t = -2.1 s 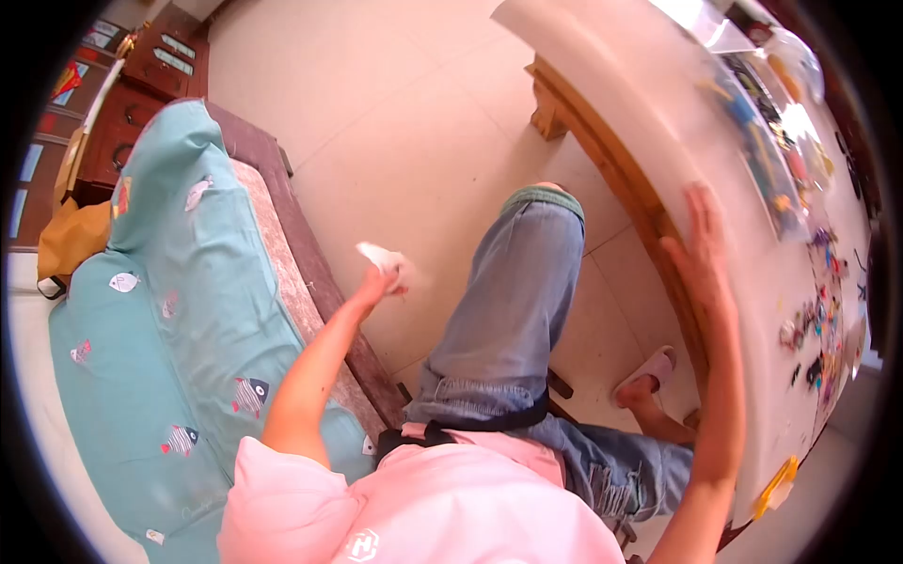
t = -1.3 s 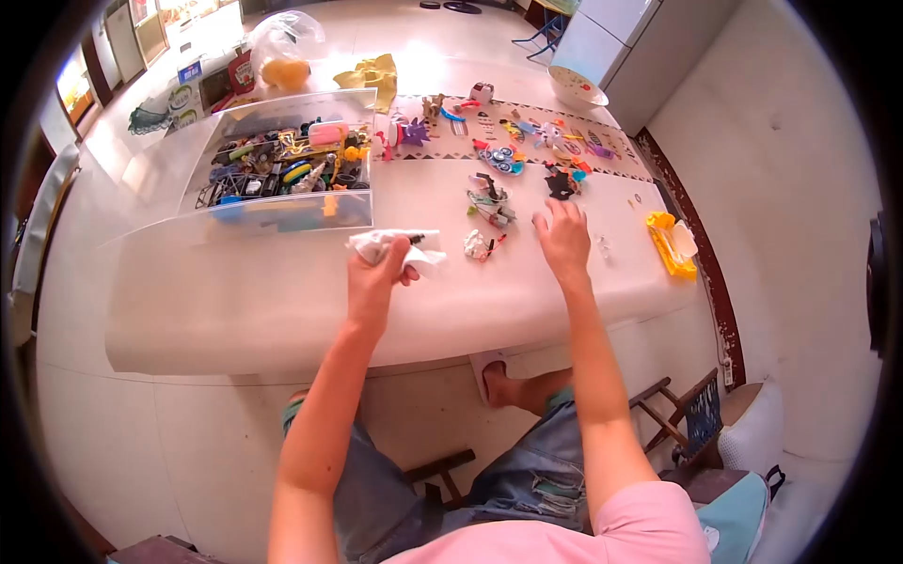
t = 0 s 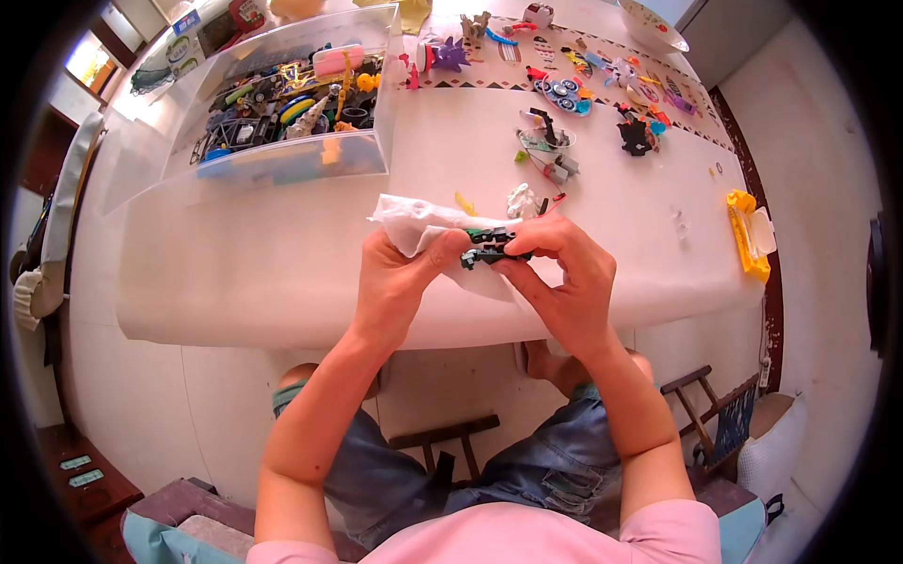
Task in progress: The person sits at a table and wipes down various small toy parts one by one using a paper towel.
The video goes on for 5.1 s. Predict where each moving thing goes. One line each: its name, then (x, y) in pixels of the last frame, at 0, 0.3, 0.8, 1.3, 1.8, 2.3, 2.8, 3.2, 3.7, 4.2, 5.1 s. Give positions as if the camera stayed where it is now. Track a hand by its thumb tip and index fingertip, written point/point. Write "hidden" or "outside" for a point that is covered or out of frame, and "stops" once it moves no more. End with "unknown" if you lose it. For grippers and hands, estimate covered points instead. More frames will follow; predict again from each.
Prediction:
dark green and black brick toy: (490, 247) (492, 253) (478, 227) (501, 208) (470, 222) (472, 225) (478, 229) stops
left hand: (456, 233)/(461, 230) (458, 241)/(463, 230) (434, 217)/(447, 208) (445, 216)/(459, 209) (449, 225)/(456, 211) (453, 234)/(461, 210) (476, 256)/(471, 214) (465, 255)/(462, 219) (462, 255)/(462, 220) (470, 250)/(470, 215) (451, 238)/(461, 222)
right hand: (500, 260)/(515, 241) (501, 261)/(527, 229) (504, 253)/(504, 223) (531, 216)/(506, 201) (484, 234)/(490, 218) (492, 235)/(489, 227) (497, 243)/(492, 237) (497, 247)/(487, 242) (496, 245)/(490, 239) (488, 241)/(502, 209) (493, 243)/(510, 218)

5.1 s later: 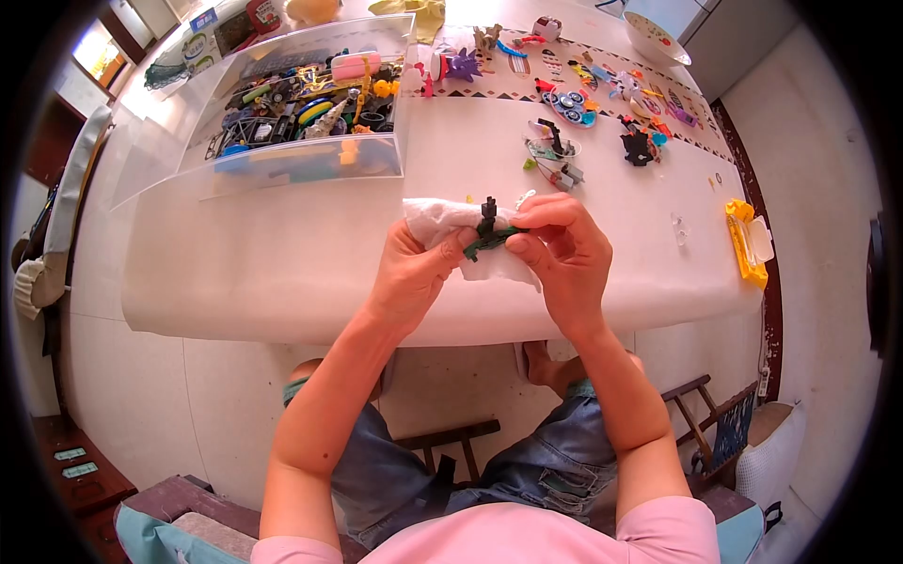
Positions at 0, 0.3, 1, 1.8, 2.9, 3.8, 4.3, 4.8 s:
white paper towel: (449, 221) (446, 222) (438, 220) (451, 209) (451, 212) (448, 212) (453, 200) (442, 205)
left hand: (466, 235)/(475, 221) (490, 245)/(491, 214) (482, 234)/(488, 211) (462, 217)/(474, 206) (466, 221)/(473, 219) (423, 196)/(445, 194) (473, 227)/(479, 209) (452, 212)/(459, 207)
right hand: (504, 241)/(520, 218) (508, 235)/(525, 217) (495, 235)/(515, 220) (520, 220)/(510, 210) (486, 251)/(487, 219) (503, 227)/(513, 215) (498, 233)/(511, 216) (505, 229)/(514, 216)

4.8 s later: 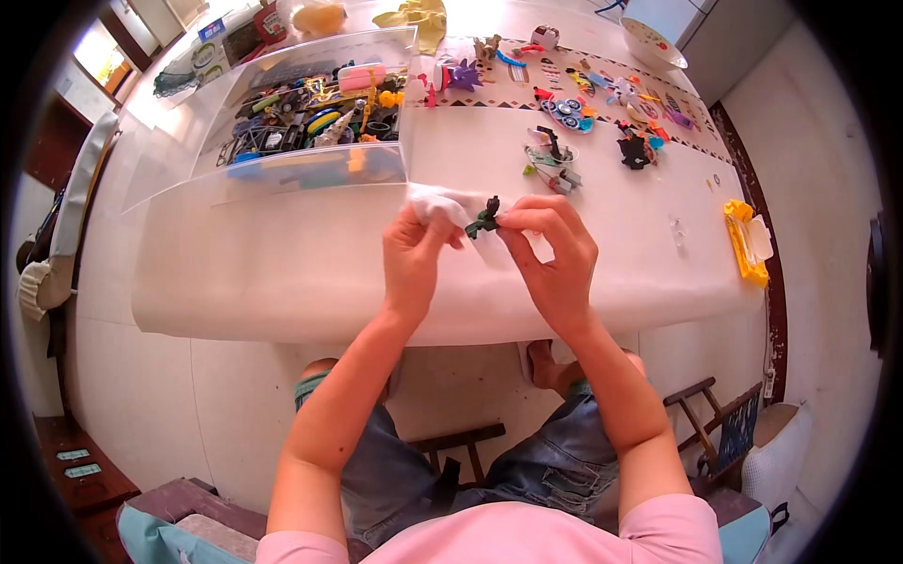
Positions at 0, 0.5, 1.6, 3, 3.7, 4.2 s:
white paper towel: (444, 209) (449, 226) (460, 222) (455, 214) (458, 227) (388, 202)
dark green and black brick toy: (484, 220) (503, 227) (499, 242) (472, 216) (441, 210) (370, 190)
left hand: (454, 215)/(460, 210) (462, 249)/(472, 229) (469, 237)/(482, 227) (473, 229)/(483, 227) (440, 214)/(451, 207) (367, 193)/(380, 186)
right hand: (503, 230)/(510, 217) (497, 235)/(511, 218) (512, 228)/(506, 209) (494, 232)/(498, 216) (522, 190)/(515, 177) (514, 204)/(509, 191)

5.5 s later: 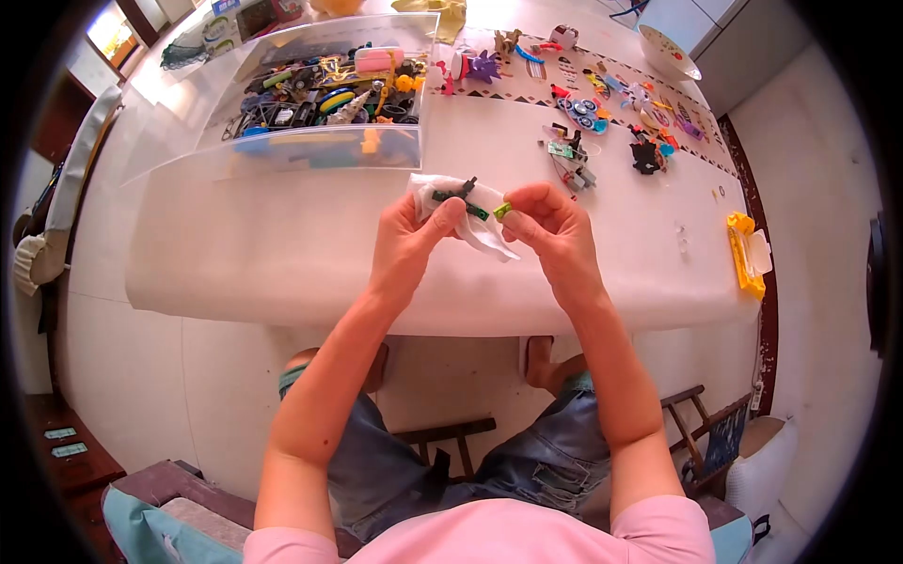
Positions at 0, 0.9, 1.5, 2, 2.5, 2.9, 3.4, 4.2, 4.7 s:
white paper towel: (468, 211) (450, 206) (449, 211) (463, 208) (456, 213) (454, 213) (448, 216) (456, 219) (456, 217)
dark green and black brick toy: (460, 199) (473, 219) (460, 222) (453, 225) (461, 238) (466, 240) (458, 232) (470, 216) (488, 209)
lime green toy brick: (502, 211) (494, 222) (487, 227) (500, 251) (497, 247) (501, 245) (491, 235) (495, 226) hidden
left hand: (460, 202)/(465, 195) (481, 233)/(477, 204) (481, 237)/(483, 216) (475, 237)/(476, 214) (482, 254)/(483, 227) (486, 254)/(484, 226) (486, 246)/(485, 231) (482, 231)/(488, 225) (490, 235)/(488, 221)
right hand: (510, 214)/(508, 203) (500, 228)/(501, 215) (501, 232)/(501, 218) (514, 263)/(530, 269) (508, 263)/(525, 263) (512, 246)/(535, 247) (500, 239)/(520, 225) (496, 229)/(496, 190) (501, 219)/(499, 204)

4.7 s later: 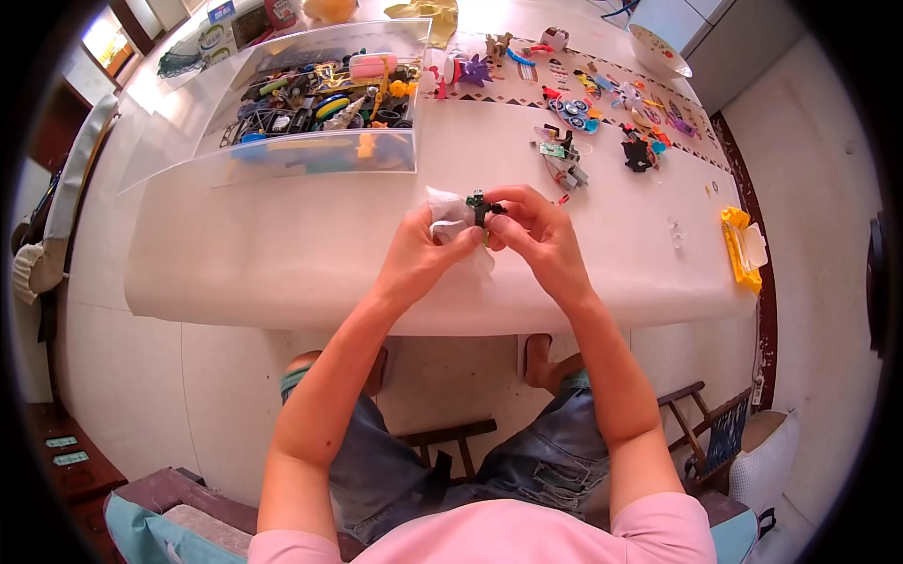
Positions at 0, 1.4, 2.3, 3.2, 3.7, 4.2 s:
white paper towel: (450, 217) (473, 231) (468, 230) (485, 241) (483, 238) (473, 228)
dark green and black brick toy: (481, 209) (478, 210) (470, 208) (527, 186) (513, 198) (492, 205)
lime green toy brick: hidden hidden (480, 207) (520, 219) (512, 231) hidden
left hand: (484, 234)/(481, 220) (475, 242)/(485, 239) (481, 240)/(484, 245) (503, 261)/(510, 250) (499, 257)/(507, 241) (472, 227)/(482, 214)
right hand: (494, 218)/(491, 204) (497, 216)/(499, 205) (489, 222)/(495, 209) (535, 196)/(539, 185) (525, 204)/(529, 193) (501, 215)/(508, 204)

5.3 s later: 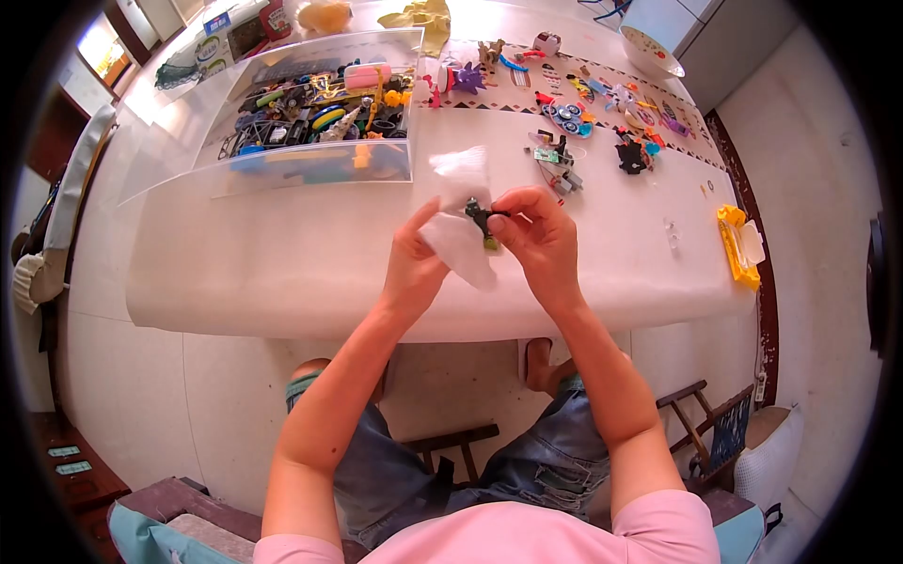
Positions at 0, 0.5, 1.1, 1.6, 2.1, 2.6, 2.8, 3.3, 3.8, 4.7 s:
white paper towel: (459, 223) (442, 211) (451, 218) (457, 220) (473, 226) (440, 209) (448, 226) (438, 221) (440, 221) (431, 214)
dark green and black brick toy: (478, 216) (465, 207) (487, 200) (482, 200) (485, 197) (495, 208) (475, 240) (476, 239) (473, 241) (475, 226)
lime green toy brick: (490, 243) (494, 218) (512, 201) (505, 202) (507, 201) (516, 211) (492, 227) (484, 213) (481, 215) (473, 201)
left hand: (468, 232)/(470, 206) (448, 219)/(447, 193) (447, 219)/(453, 199) (438, 213)/(449, 196) (455, 221)/(464, 198) (420, 206)/(435, 192) (455, 225)/(469, 214) (458, 222)/(466, 214) (460, 224)/(470, 217) (456, 211)/(463, 210)
right hand: (492, 220)/(495, 203) (480, 226)/(493, 203) (501, 212)/(506, 195) (514, 205)/(513, 196) (518, 202)/(518, 194) (525, 202)/(516, 200) (503, 212)/(493, 214) (482, 234)/(479, 202) (481, 234)/(476, 202) (481, 230)/(483, 199)

